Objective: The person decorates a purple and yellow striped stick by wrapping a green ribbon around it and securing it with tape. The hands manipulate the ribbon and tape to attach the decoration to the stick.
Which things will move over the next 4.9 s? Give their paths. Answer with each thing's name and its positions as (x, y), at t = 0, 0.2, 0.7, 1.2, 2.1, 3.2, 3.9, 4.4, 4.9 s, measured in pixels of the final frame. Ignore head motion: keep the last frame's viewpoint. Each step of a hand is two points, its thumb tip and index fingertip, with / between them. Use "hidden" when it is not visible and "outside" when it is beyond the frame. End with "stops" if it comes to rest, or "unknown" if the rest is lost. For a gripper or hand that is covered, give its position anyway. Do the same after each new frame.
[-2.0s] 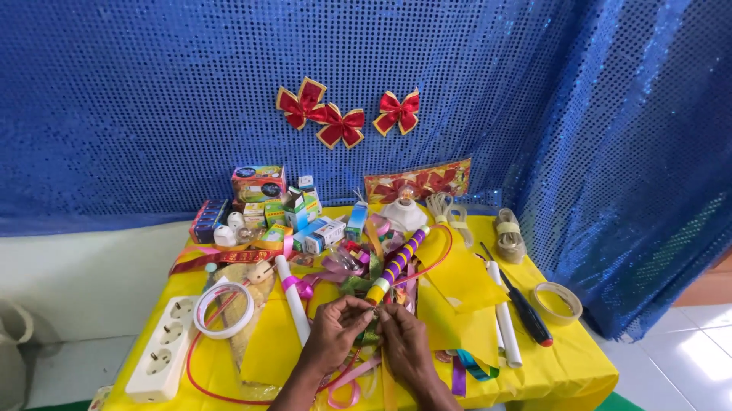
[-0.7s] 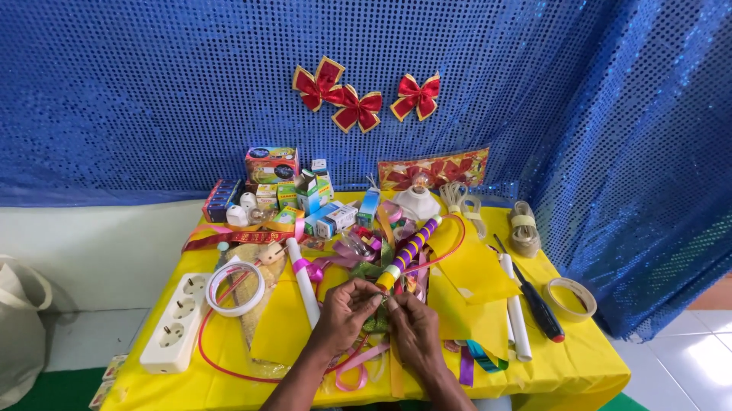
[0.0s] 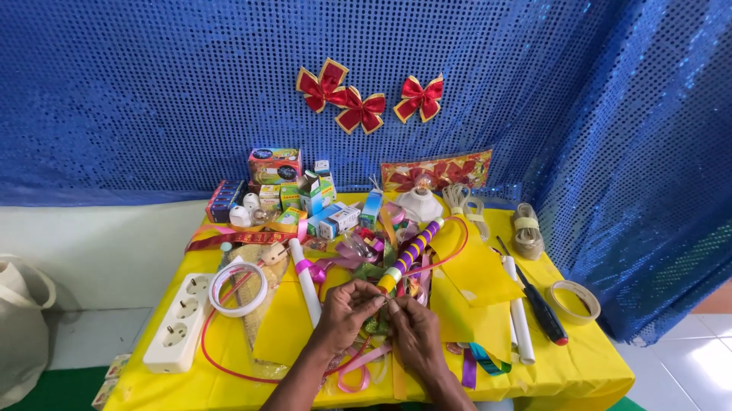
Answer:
right hand: (389, 305)/(382, 317) (389, 305)/(383, 318) (392, 307)/(385, 321) (393, 304)/(393, 306) (392, 299)/(393, 315) (391, 302)/(388, 314) stops

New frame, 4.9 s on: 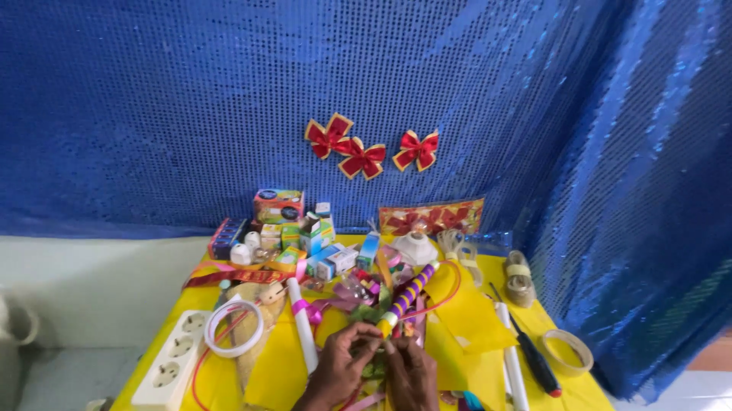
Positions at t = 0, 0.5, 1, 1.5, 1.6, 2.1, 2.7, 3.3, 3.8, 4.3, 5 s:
right hand: (387, 346)/(385, 354) (383, 345)/(377, 359) (385, 350)/(385, 351) (382, 345)/(380, 358) (382, 344)/(378, 358) (387, 345)/(383, 348) (386, 340)/(380, 357) (375, 347)/(371, 363) (393, 341)/(387, 356) (374, 338)/(374, 333) (375, 326)/(378, 337)

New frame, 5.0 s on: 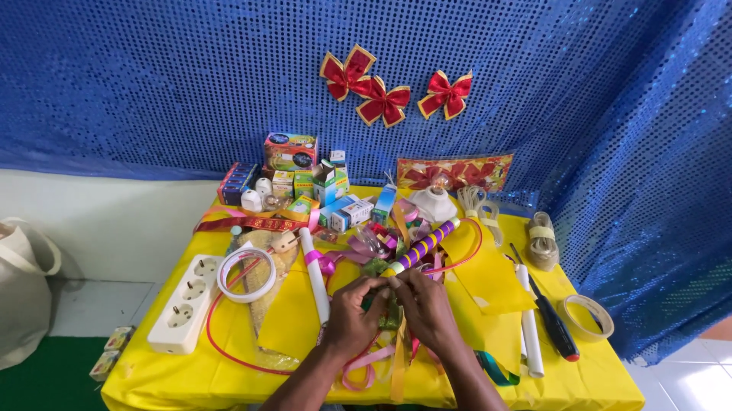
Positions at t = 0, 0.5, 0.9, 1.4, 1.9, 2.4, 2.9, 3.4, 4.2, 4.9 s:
right hand: (391, 282)/(393, 293) (395, 300)/(395, 296) (394, 304)/(391, 305) (389, 289)/(389, 281) (388, 284)/(392, 288) (391, 276)/(389, 292) (392, 285)/(394, 286) (390, 284)/(390, 294) (392, 296)/(393, 303) (397, 296)/(394, 309)

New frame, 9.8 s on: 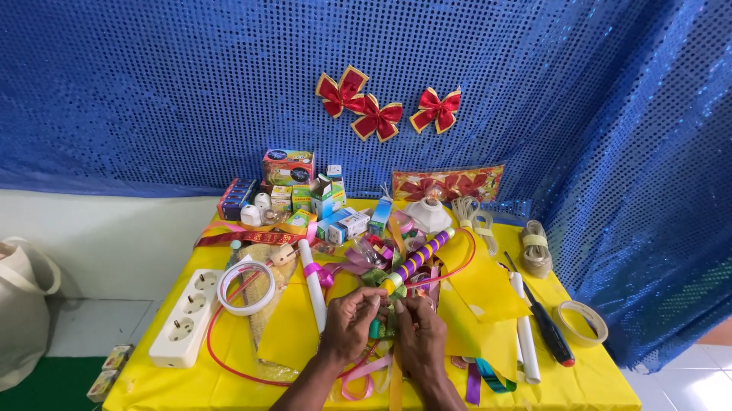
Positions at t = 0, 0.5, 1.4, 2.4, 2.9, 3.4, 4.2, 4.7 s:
purple and yellow striped stick: (417, 259) (417, 260) (418, 259) (418, 258) (409, 264) (405, 267) (405, 253) (389, 273)
small teal-green ribbon piece: (375, 329) (375, 331) (377, 331) (377, 330) (374, 330) (373, 329) (365, 298) (324, 314)
left hand: (379, 301)/(389, 298) (380, 298)/(382, 302) (380, 295)/(384, 294) (386, 300)/(384, 293) (383, 301)/(384, 293) (383, 301)/(386, 290) (382, 302)/(374, 266) (349, 307)/(350, 311)
right hand: (396, 306)/(396, 311) (386, 312)/(385, 318) (389, 312)/(387, 323) (389, 309)/(388, 320) (430, 248)/(432, 246) (426, 263)/(410, 241) (407, 261)/(403, 241) (391, 279)/(380, 262)

